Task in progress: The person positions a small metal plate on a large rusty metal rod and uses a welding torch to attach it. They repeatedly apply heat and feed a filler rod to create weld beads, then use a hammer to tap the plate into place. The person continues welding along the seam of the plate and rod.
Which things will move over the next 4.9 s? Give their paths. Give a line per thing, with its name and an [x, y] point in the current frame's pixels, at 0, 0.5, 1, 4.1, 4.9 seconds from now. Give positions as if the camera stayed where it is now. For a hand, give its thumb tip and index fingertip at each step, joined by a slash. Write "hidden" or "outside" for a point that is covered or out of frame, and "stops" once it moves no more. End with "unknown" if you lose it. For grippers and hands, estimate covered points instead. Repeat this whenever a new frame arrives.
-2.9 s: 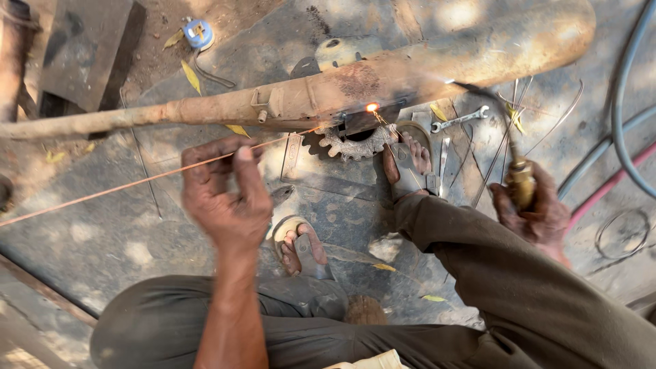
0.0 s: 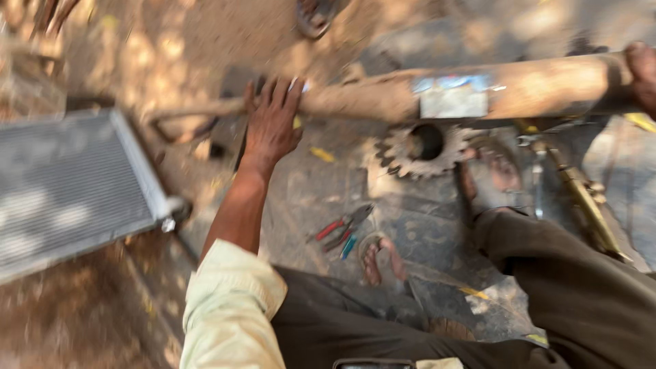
rusty exhaust pipe with metal patch: [348, 100] [349, 99] [349, 98] [361, 117] [355, 92]
left hand: [299, 133]/[300, 80] [253, 186]/[226, 149] [211, 147]/[169, 116] [317, 122]/[319, 97] [321, 100]/[321, 86]

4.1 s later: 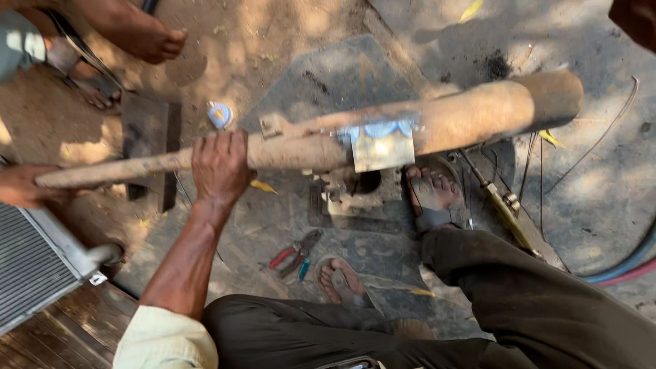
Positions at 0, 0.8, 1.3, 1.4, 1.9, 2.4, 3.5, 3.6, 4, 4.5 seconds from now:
rusty exhaust pipe with metal patch: [292, 152] [287, 120] [283, 121] [286, 121] [286, 120] [280, 111] [281, 111] [280, 111] [279, 108] [262, 118]
ball-peen hammer: hidden [474, 190] [425, 171] [439, 154] [404, 134] [421, 156] [450, 129] [456, 125] [413, 138] [389, 142]
left hand: [245, 159]/[242, 136] [246, 134]/[242, 121] [244, 134]/[244, 118] [245, 135]/[244, 118] [242, 133]/[242, 115] [246, 137]/[242, 115] [242, 133]/[240, 110] [243, 133]/[241, 108] [248, 131]/[242, 103] unknown
right hand: [560, 28]/outside [460, 185]/[442, 189] [438, 177]/[414, 166] [442, 168]/[424, 151] [422, 153]/[392, 132] [444, 166]/[423, 158] [448, 145]/[447, 119] [450, 143]/[451, 112] [418, 148]/[405, 124] [415, 158]/[389, 140]

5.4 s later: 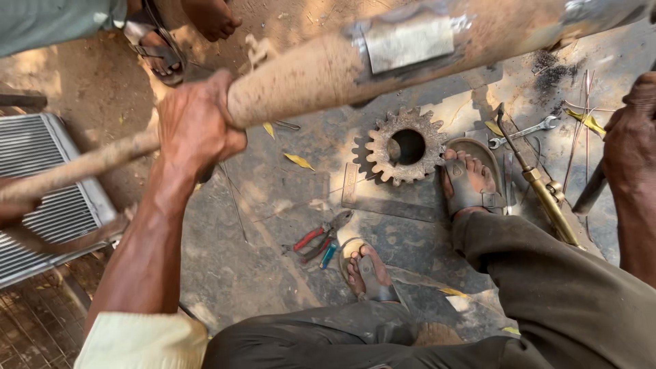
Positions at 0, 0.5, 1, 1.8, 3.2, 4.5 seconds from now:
rusty exhaust pipe with metal patch: [287, 84] [324, 163] [326, 144] [328, 142] [328, 141] [330, 158]
ball-peen hammer: [605, 169] [612, 126] [529, 136] [447, 104] [433, 115] [509, 66]
left hand: [225, 128]/[231, 100] [275, 192]/[287, 170] [289, 170]/[296, 148] [293, 167]/[296, 143] [300, 171]/[299, 143] [303, 188]/[300, 163]
right hand: [636, 78]/[620, 97] [603, 113]/[640, 83] [527, 153]/[533, 123] [452, 125]/[430, 103] [459, 134]/[427, 101] outside/[587, 47]

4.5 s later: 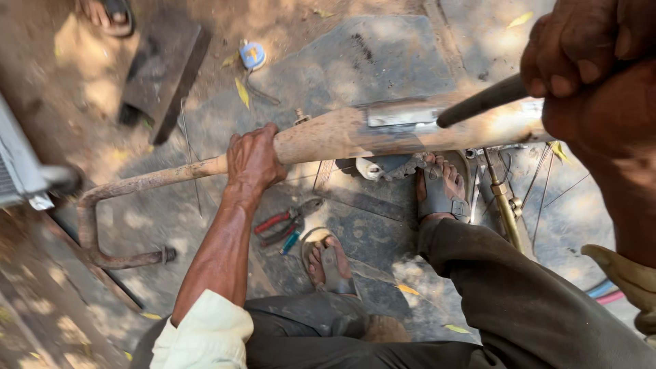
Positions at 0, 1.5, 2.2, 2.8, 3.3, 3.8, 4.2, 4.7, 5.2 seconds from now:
rusty exhaust pipe with metal patch: [310, 141] [359, 161] stops
brass welding torch: [501, 197] [501, 197] [501, 197] [501, 197] [511, 207] [512, 217] [602, 262] outside outside
ball-peen hammer: [523, 84] [584, 119] [535, 91] [483, 74] [475, 87] [471, 104] [469, 117] stops
left hand: [275, 169]/[276, 141] [335, 188]/[327, 160] [395, 152]/[381, 68] [539, 100]/[539, 74] [508, 86]/[502, 90] unknown
right hand: [613, 26]/[600, 82] [549, 89]/[548, 94] [519, 66]/[515, 77] [495, 128]/[521, 99] [490, 231]/[516, 213] [509, 228]/[531, 217] [592, 246]/[606, 242] outside outside

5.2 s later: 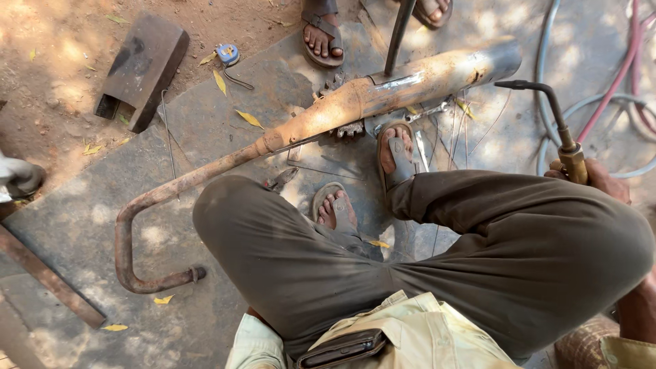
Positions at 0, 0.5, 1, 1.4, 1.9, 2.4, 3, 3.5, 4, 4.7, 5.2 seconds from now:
brass welding torch: [569, 149] [560, 158] [559, 152] [526, 132] [483, 115] [499, 119] [482, 118] [455, 133] [473, 107] [482, 121] [455, 125]
thin filler rod: [292, 147] hidden hidden hidden hidden hidden hidden hidden hidden [296, 145] [301, 137]
teal lighter: hidden [157, 238] [277, 98] [305, 105] [325, 124] [335, 108] [334, 119] [340, 121] [362, 159] [383, 198] [383, 198]
left hand: [278, 222]/[275, 231] [162, 220]/[165, 223] [291, 88]/[278, 82] [313, 104]/[303, 94] [328, 126]/[326, 104] [336, 115]/[322, 105] [354, 113]/[332, 98] [341, 125]/[338, 105] [367, 190]/[365, 170] [316, 142]/[311, 139] [377, 161]/[378, 148]
right hand: [563, 175]/[562, 164] [559, 175]/[555, 177] [543, 183]/[555, 172] [526, 164]/[554, 160] [502, 146]/[533, 144] [504, 150]/[536, 151] [505, 141]/[532, 138] [485, 151]/[503, 142] [491, 139]/[491, 120] [488, 145]/[503, 134] [462, 149]/[482, 151]

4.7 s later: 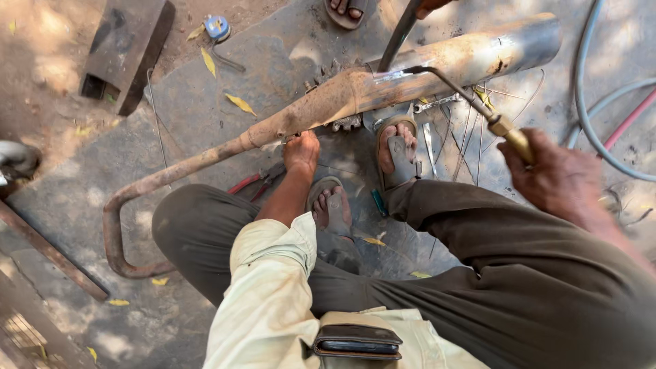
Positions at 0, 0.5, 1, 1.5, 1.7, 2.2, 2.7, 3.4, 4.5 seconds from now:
brass welding torch: [499, 125] [468, 124] stops
thin filler rod: [285, 141] [285, 139] [285, 135] [261, 125] stops
left hand: [310, 134]/[307, 129] [369, 170]/[370, 157] [323, 131]/[324, 126] [293, 112]/[281, 108] [291, 111]/[278, 108] [295, 111]/[281, 108] stops
right hand: [503, 153]/[524, 140] [473, 153]/[496, 155] [468, 149]/[483, 140] [466, 148]/[487, 147] stops

